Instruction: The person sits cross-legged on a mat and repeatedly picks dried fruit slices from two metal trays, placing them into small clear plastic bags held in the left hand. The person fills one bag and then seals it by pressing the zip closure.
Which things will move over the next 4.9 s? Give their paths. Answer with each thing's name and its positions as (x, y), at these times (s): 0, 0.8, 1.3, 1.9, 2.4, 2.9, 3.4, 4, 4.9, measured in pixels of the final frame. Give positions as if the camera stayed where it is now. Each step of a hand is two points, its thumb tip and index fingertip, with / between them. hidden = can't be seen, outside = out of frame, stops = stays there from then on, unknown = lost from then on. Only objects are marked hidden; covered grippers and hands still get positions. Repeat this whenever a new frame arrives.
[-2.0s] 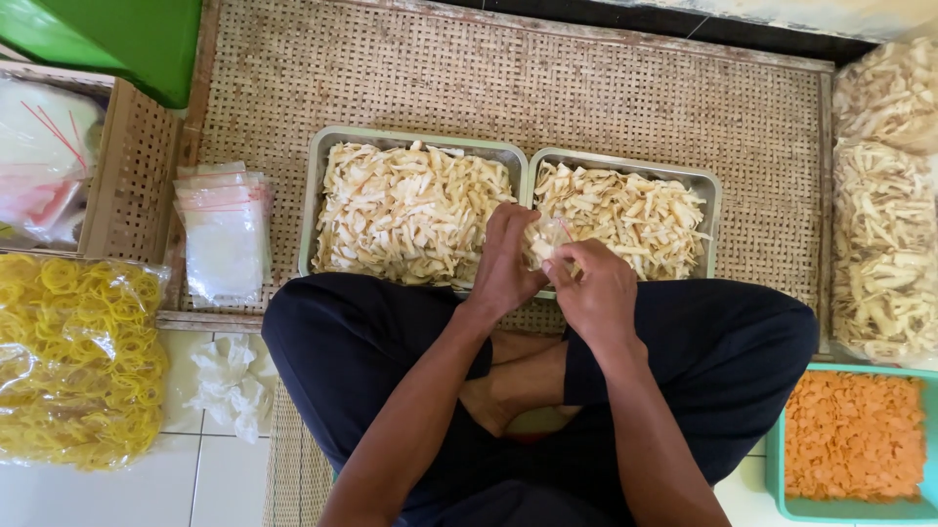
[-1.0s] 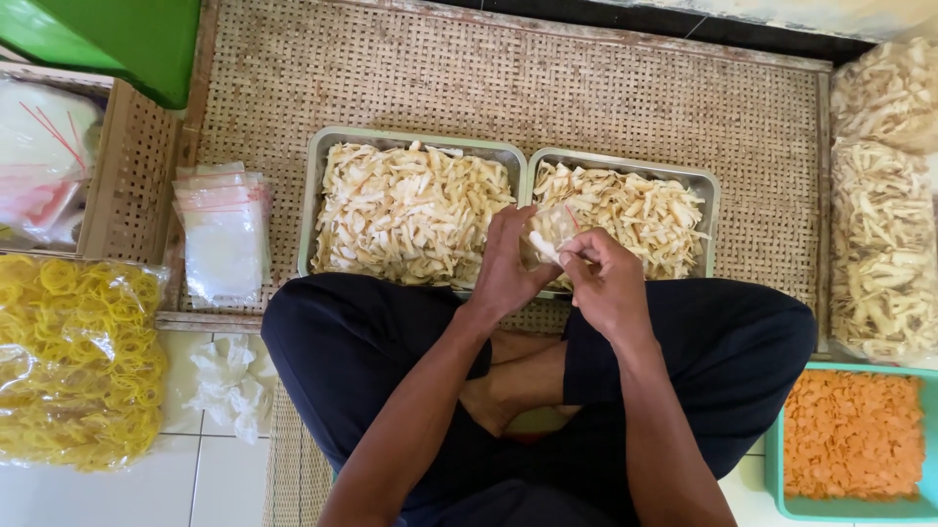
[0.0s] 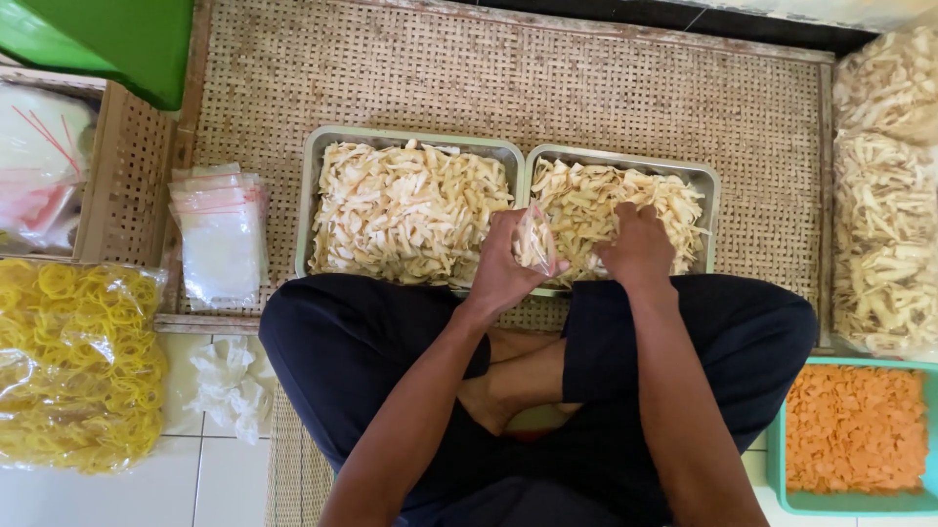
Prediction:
pale dried fruit slice: hidden (594, 262) (562, 252) hidden hidden hidden hidden hidden hidden
pale dried fruit slice: hidden hidden hidden hidden (635, 238) (623, 229) (563, 218) hidden hidden
right hand: (598, 251)/(618, 216) (590, 267)/(595, 258) (564, 255)/(568, 254) (623, 248)/(628, 242) (637, 241)/(637, 232) (622, 227)/(628, 210) (567, 225)/(564, 206) (563, 221)/(564, 204) (558, 255)/(564, 226)

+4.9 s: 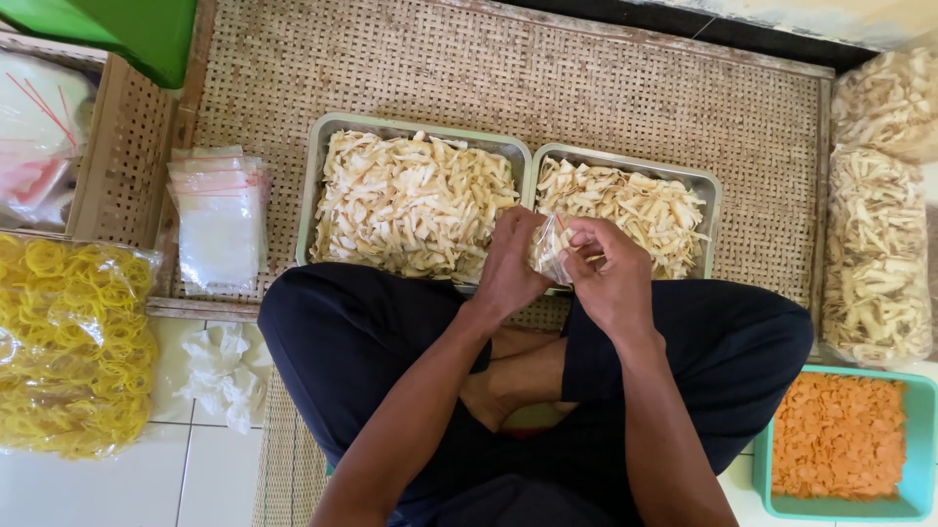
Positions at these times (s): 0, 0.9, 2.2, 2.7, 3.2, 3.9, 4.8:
small clear zip bag of fruit slices: (551, 249) (551, 249) (562, 249) (579, 257) (577, 255) (548, 229) (541, 222)
left hand: (568, 266)/(549, 222) (565, 269)/(550, 225) (565, 252)/(562, 260) (550, 257)/(562, 212) (550, 268)/(544, 197) (520, 246)/(518, 211) (514, 224)/(516, 199)
right hand: (566, 252)/(574, 224) (563, 252)/(571, 224) (574, 245)/(583, 236) (603, 232)/(612, 234) (585, 251)/(597, 239) (616, 240)/(638, 231) (640, 244)/(638, 229)

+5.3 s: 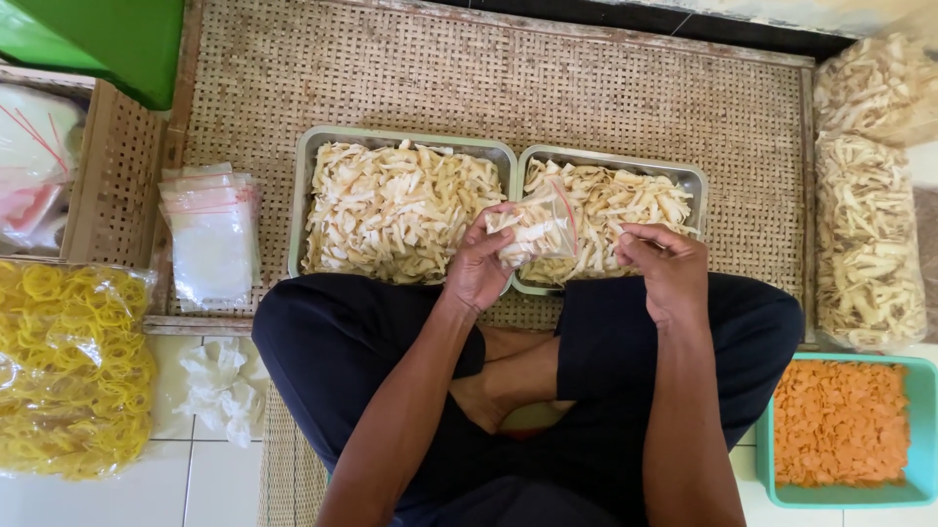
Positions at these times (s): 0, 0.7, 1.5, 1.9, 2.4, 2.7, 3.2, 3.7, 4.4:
pale dried fruit slice: hidden hidden (625, 210) (589, 229) hidden hidden hidden hidden hidden
right hand: (620, 239)/(627, 226) (598, 222)/(595, 217) (612, 221)/(618, 220) (593, 237)/(591, 234) (588, 217)/(598, 221) (589, 233)/(593, 228) (596, 238)/(602, 242) (612, 234)/(610, 229) (608, 219)/(608, 220)

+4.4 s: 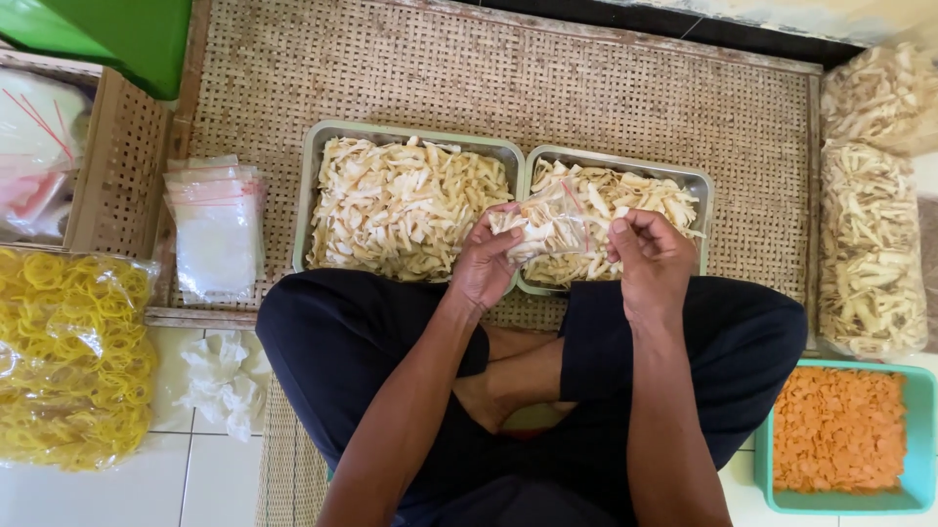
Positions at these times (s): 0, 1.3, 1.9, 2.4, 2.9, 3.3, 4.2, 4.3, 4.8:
small clear zip bag of fruit slices: (542, 227) (540, 217) (597, 207) (614, 217) (634, 219) (632, 220) (634, 231) stops
left hand: (519, 239)/(513, 214) (524, 237)/(520, 202) (587, 188)/(593, 182) (590, 187)/(596, 186) (617, 179)/(613, 188) (612, 174)/(618, 180) (635, 191)/(636, 202) (632, 192)/(633, 203) (651, 196)/(644, 211)
right hand: (615, 222)/(616, 223) (571, 232)/(569, 220) (628, 200)/(639, 169) (649, 195)/(652, 197) (675, 190)/(673, 199) (666, 201)/(671, 205) (653, 205)/(659, 208) (651, 205)/(657, 211) (646, 198)/(651, 218)

